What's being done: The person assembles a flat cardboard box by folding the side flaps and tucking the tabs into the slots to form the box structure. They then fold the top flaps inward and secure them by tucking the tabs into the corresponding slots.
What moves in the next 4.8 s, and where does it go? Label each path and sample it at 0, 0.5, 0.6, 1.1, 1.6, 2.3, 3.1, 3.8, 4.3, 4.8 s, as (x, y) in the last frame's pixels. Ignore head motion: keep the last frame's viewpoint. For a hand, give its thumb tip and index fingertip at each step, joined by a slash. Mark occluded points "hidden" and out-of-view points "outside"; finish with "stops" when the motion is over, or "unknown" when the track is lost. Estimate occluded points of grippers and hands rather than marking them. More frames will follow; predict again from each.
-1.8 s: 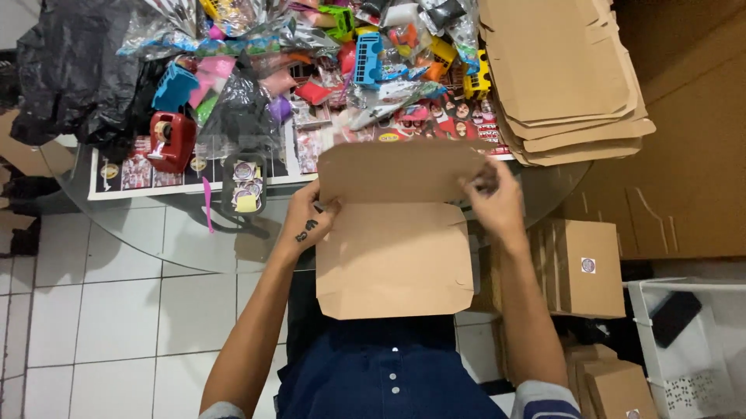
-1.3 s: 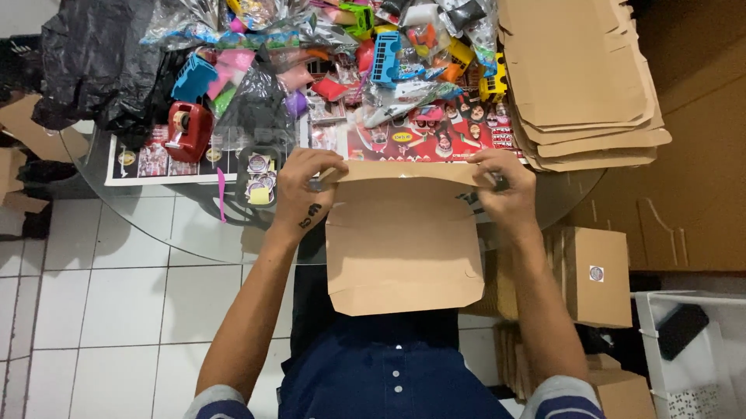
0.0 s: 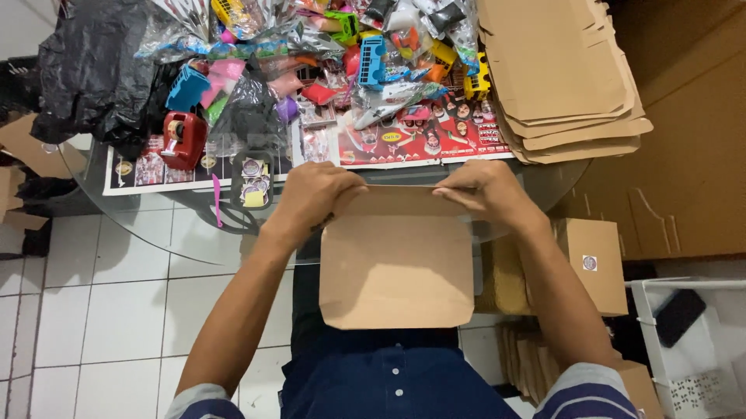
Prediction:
flat brown cardboard box blank: (396, 250) (399, 236) (403, 229) (393, 230) (400, 216) (399, 219) (398, 219) (404, 220) stops
left hand: (363, 185)/(359, 188) (335, 166)/(334, 159) (334, 164)/(335, 147) (331, 153)/(325, 144) (345, 159)/(339, 150) (336, 148)/(332, 150) (355, 174)/(347, 150) (353, 207)/(354, 192) (374, 227)/(355, 192) (356, 214)/(339, 203)
right hand: (437, 191)/(432, 191) (461, 167)/(458, 162) (464, 155)/(462, 145) (446, 163)/(445, 154) (439, 138)/(448, 145) (421, 153)/(426, 132) (427, 165)/(424, 144) (435, 169)/(436, 159) (431, 207)/(440, 193) (450, 186)/(453, 173)

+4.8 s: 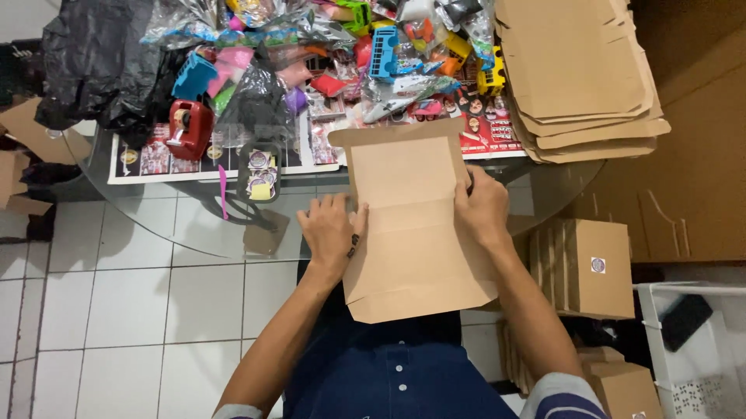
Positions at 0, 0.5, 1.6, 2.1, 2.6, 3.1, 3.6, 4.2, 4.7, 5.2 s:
flat brown cardboard box blank: (410, 221) (419, 181) (396, 221) (398, 227) (405, 242) (413, 243) (408, 241) (404, 240) (419, 240) (405, 173)
left hand: (364, 210)/(347, 198) (362, 167)/(357, 156) (340, 180)/(357, 169) (329, 185)/(350, 187) (400, 241)/(391, 198) (414, 231)/(399, 198) (407, 238)/(397, 205) (376, 292)/(373, 226) (344, 212)/(340, 176) (345, 173)/(345, 173)
right hand: (461, 184)/(464, 170) (469, 157)/(481, 132) (465, 189)/(459, 178) (469, 213)/(441, 190) (404, 222)/(402, 187) (417, 217)/(419, 186) (403, 230)/(397, 203) (420, 279)/(412, 225) (444, 195)/(436, 182) (443, 109)/(460, 68)

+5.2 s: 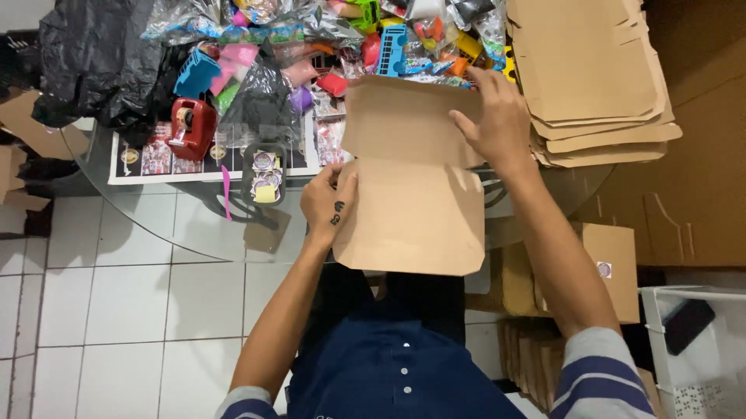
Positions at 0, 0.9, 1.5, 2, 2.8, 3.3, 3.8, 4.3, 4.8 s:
flat brown cardboard box blank: (411, 177) (414, 196) (414, 197) (413, 196) (410, 193) (412, 195) (410, 192) (414, 195) (421, 184)
left hand: (351, 176)/(350, 176) (353, 159)/(345, 155) (354, 167)/(342, 173) (360, 198)/(354, 198) (390, 226)/(372, 198) (397, 219)/(371, 191) (392, 221)/(371, 198) (376, 199)/(348, 195) (371, 181)/(366, 170)
right hand: (451, 112)/(470, 70) (463, 166)/(474, 154) (470, 170)/(481, 171) (463, 202)/(473, 198) (429, 211)/(448, 188) (425, 212)/(447, 189) (430, 215)/(454, 187) (457, 187)/(474, 175) (467, 186)/(493, 161)

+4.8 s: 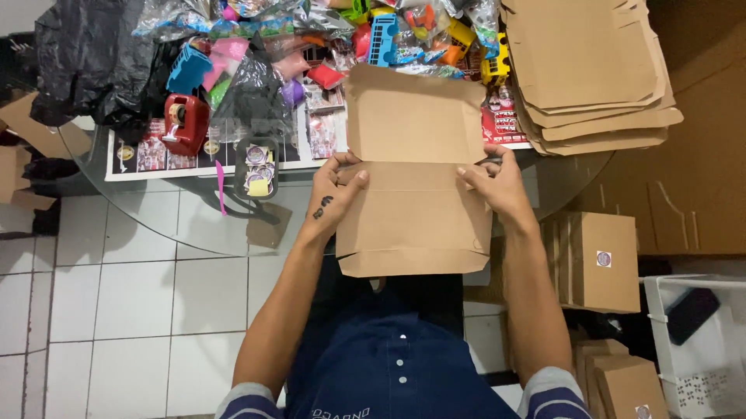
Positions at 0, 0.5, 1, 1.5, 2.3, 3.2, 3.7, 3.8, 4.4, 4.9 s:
flat brown cardboard box blank: (415, 175) (411, 184) (409, 174) (400, 219) (401, 232) (400, 235) (402, 234) (406, 229) (405, 171) (407, 172)
left hand: (364, 172)/(359, 161) (372, 185)/(372, 175) (361, 173)/(360, 170) (349, 180)/(353, 154) (329, 213)/(346, 199) (390, 224)/(390, 190) (340, 222)/(334, 186) (344, 219)/(343, 187) (336, 192)/(324, 157) (350, 208)/(328, 194)
right hand: (462, 175)/(489, 150) (459, 181)/(472, 128) (455, 174)/(458, 156) (458, 199)/(458, 160) (472, 210)/(442, 193) (411, 223)/(410, 191) (416, 287)/(413, 247) (422, 273)/(416, 243) (458, 120)/(482, 70) (455, 199)/(480, 187)

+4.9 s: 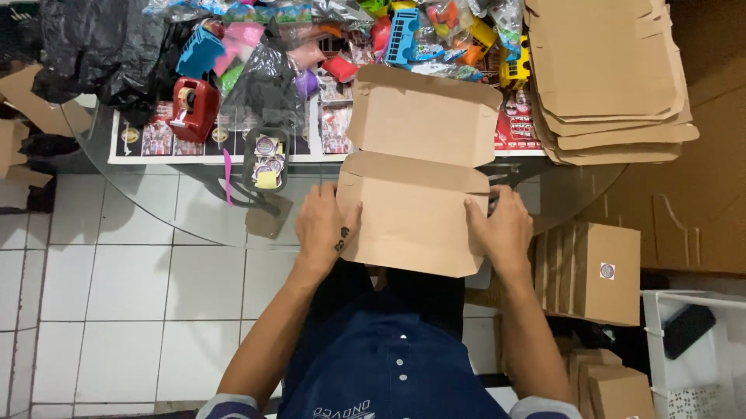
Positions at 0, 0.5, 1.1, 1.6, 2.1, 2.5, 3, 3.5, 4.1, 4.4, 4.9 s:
left hand: (359, 205)/(336, 190) (365, 189)/(362, 182) (359, 187)/(368, 178) (369, 199)/(373, 188) (380, 216)/(372, 201) (379, 216)/(375, 187) (369, 229)/(376, 223) (370, 265)/(372, 236) (440, 255)/(462, 227) (446, 232)/(461, 199) (458, 248)/(463, 210)
right hand: (465, 202)/(491, 192) (446, 190)/(454, 183) (431, 217)/(422, 197) (390, 185)/(363, 166) (483, 228)/(473, 212) (434, 225)/(452, 195) (457, 234)/(456, 202) (447, 261)/(453, 242) (452, 262)/(456, 246) (456, 261)/(459, 246) (464, 265)/(459, 252)

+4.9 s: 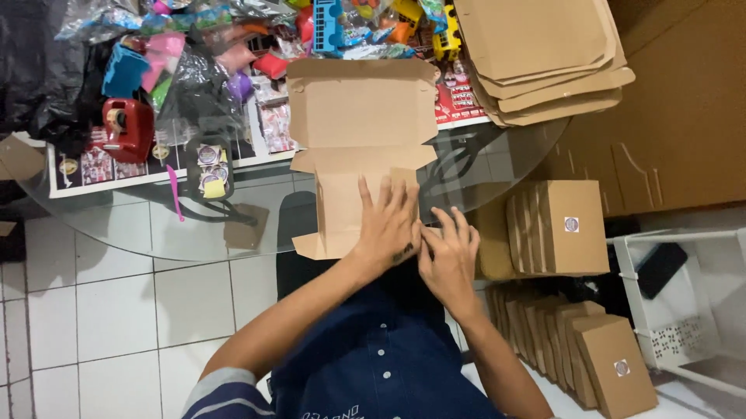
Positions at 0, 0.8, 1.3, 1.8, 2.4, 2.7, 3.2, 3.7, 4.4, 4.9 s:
left hand: (417, 227)/(415, 188) (320, 238)/(323, 211) (320, 239)/(314, 214) (321, 219)/(296, 189) (303, 235)/(277, 209) (321, 256)/(311, 224) (324, 209)/(319, 192) (355, 254)/(347, 219) (332, 263)/(324, 228) (335, 233)/(302, 211)
right hand: (424, 242)/(418, 231) (334, 197)/(330, 172) (323, 194)/(320, 184) (365, 200)/(363, 177) (408, 246)/(418, 226) (412, 242)/(403, 227) (405, 213)/(401, 194) (389, 246)/(399, 217) (401, 249)/(410, 221) (411, 225)/(437, 206)

